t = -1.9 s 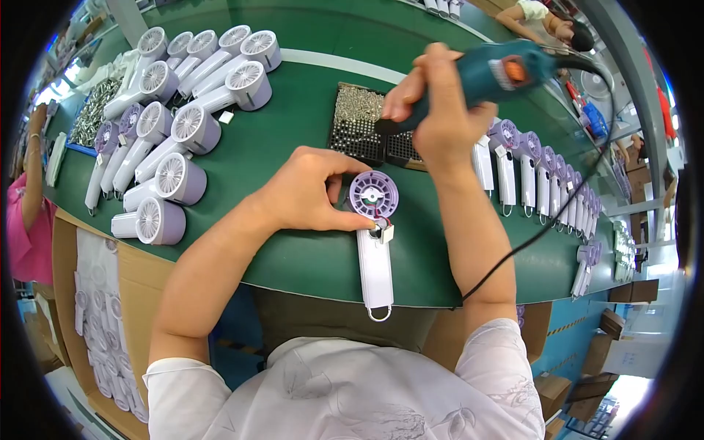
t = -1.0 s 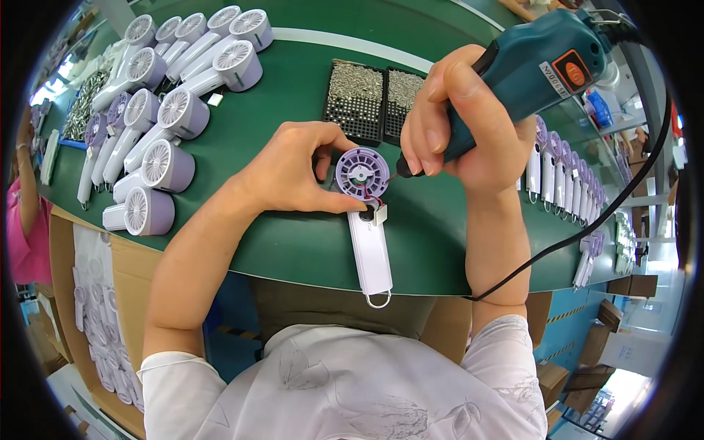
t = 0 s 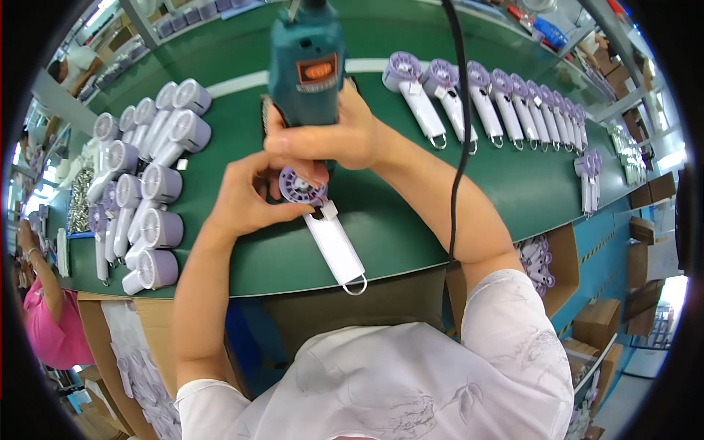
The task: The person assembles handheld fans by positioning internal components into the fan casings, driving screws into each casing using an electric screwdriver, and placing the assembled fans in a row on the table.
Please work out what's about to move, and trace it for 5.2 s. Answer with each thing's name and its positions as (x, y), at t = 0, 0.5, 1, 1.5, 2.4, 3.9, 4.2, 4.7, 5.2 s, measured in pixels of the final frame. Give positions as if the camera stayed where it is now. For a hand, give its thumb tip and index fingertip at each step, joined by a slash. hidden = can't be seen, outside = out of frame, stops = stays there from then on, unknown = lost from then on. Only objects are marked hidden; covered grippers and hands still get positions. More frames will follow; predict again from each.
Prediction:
teal electric screwdriver: (308, 88) (326, 223) (375, 217) (572, 187) (539, 186) (370, 166) (370, 161) (357, 153) (444, 71)
white and purple handheld fan: (324, 223) (334, 212) (372, 199) (581, 184) (575, 178) stops
white and purple handheld fan: (147, 273) (147, 273) (147, 273) (147, 273) (146, 280) (225, 141) (226, 151) (231, 154) (217, 136)
left hand: (307, 208)/(292, 176) (307, 200)/(283, 170) (302, 190)/(287, 168) (289, 175)/(285, 180) (156, 288)/(145, 266) (269, 174)/(250, 147) (278, 167)/(255, 135) (268, 171)/(272, 159) (234, 137)/(245, 150)
right hand: (270, 148)/(288, 152) (342, 239)/(358, 213) (390, 232)/(402, 213) (569, 200)/(575, 203) (530, 153)/(539, 145) (318, 224)/(312, 184) (313, 216)/(318, 165) (313, 208)/(315, 166) (419, 38)/(397, 63)

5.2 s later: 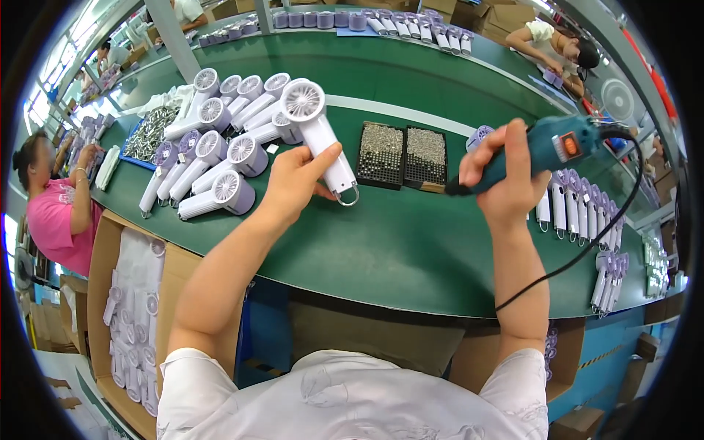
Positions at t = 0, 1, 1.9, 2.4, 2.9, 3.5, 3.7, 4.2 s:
teal electric screwdriver: (526, 154) (435, 110) (426, 109) (421, 129) (413, 138) (397, 142) (393, 145) (406, 145)
white and purple handheld fan: (319, 137) (336, 152) stops
left hand: (337, 145)/(339, 159) (349, 159)/(346, 178) (352, 161)/(347, 177) (354, 159)/(347, 178) (353, 157)/(350, 177) (356, 160)/(350, 179) stops
right hand: (516, 124)/(495, 138) (422, 88)/(401, 96) (394, 97)/(391, 105) (448, 97)/(397, 108) (438, 109)/(388, 120) (397, 123)/(370, 137) (365, 139)/(361, 154) (357, 147)/(359, 153)

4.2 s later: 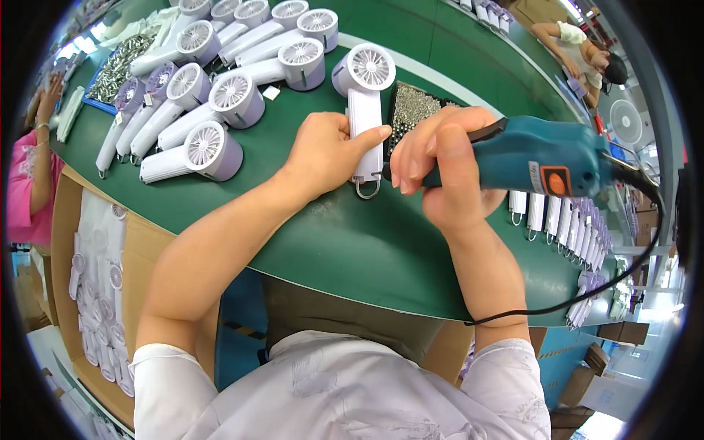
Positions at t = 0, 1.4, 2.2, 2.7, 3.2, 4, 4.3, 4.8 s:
teal electric screwdriver: (506, 159) (458, 191) (463, 184) (569, 183) (543, 126) (528, 123) (528, 118) (564, 187)
white and purple handheld fan: (365, 114) (410, 251) (404, 249) (415, 255) stops
left hand: (385, 131)/(364, 148) (410, 224)/(431, 161) (401, 227)/(419, 171) (414, 239)/(426, 185) (417, 237)/(435, 181) (416, 238)/(435, 184) stops
right hand: (436, 136)/(430, 142) (437, 193)/(435, 207) (439, 194)/(445, 206) (566, 147)/(544, 161) (543, 91)/(521, 90) (524, 79)/(507, 95) (502, 77)/(494, 94) (609, 156)/(566, 150)

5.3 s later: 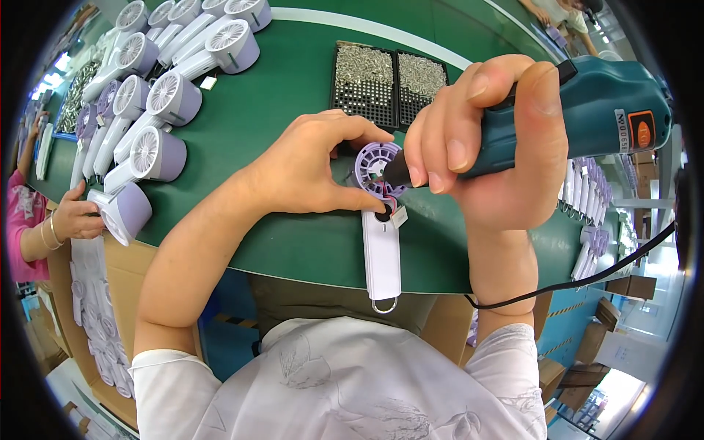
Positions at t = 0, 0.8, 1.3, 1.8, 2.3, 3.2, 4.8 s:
teal electric screwdriver: (533, 126) (493, 93) (493, 93) (527, 97) (539, 106) (556, 126) (592, 106)
left hand: (375, 206)/(386, 143) (376, 200)/(386, 136) (380, 197)/(389, 130) (382, 180)/(385, 153) (377, 166)/(382, 156) (375, 193)/(390, 128) (377, 197)/(389, 135)
right hand: (561, 85)/(478, 86) (523, 40)/(486, 52) (524, 40)/(491, 52) (571, 56)/(534, 59) (579, 66)/(541, 62) (560, 71)/(490, 71) (610, 76)/(570, 62)

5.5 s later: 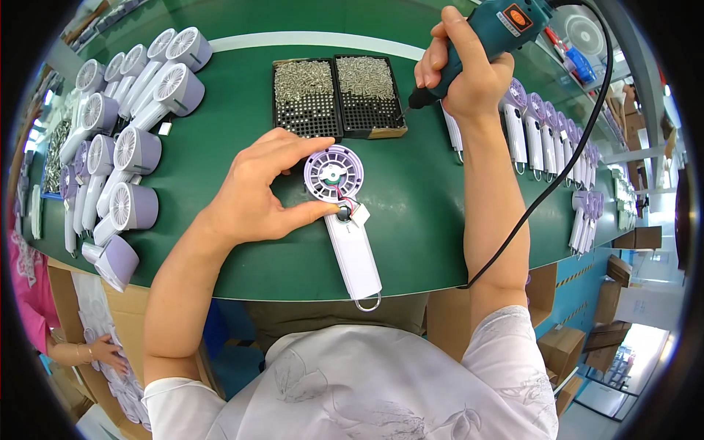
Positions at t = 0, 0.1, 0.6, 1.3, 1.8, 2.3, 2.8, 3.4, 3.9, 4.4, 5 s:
teal electric screwdriver: (480, 44) (479, 44) (477, 47) (480, 48) (513, 59) (502, 90) (483, 90) (402, 43) (431, 38) (418, 40) (398, 32)
right hand: (448, 7)/(439, 31) (446, 7)/(439, 31) (442, 23)/(433, 35) (446, 27)/(439, 47) (514, 21)/(476, 23) (514, 44)/(442, 51) (409, 57)/(387, 70) (304, 66)/(315, 76) (403, 1)/(382, 12) (380, 6)/(370, 21) (340, 15)/(342, 24)

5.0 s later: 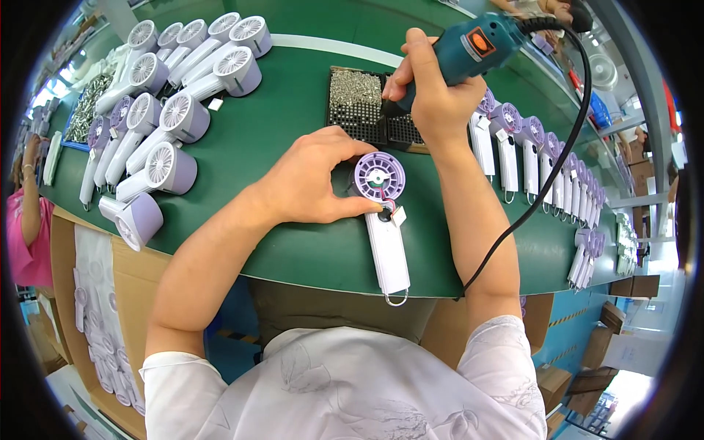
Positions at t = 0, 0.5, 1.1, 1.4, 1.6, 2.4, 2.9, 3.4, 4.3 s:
teal electric screwdriver: (453, 64) (525, 99) (469, 100) (396, 66) (393, 65) (370, 224) (458, 240) (572, 247) (585, 236)
white and purple handheld fan: (385, 223) (373, 219) (369, 221) (357, 218) (347, 214) (379, 206) (467, 235) (567, 256) hidden
left hand: (371, 206)/(374, 152) (357, 200)/(356, 153) (351, 200)/(348, 152) (336, 199)/(331, 150) (326, 194)/(322, 144) (347, 185)/(333, 143) (353, 184)/(358, 146) (362, 202)/(365, 179) (122, 224)/(121, 188)
right hand: (410, 40)/(408, 47) (531, 65)/(484, 74) (412, 83)/(398, 97) (362, 124)/(367, 126) (353, 129)/(363, 132) (377, 248)/(403, 221) (462, 264)/(476, 249) (561, 261)/(569, 264) (584, 214)/(594, 206)

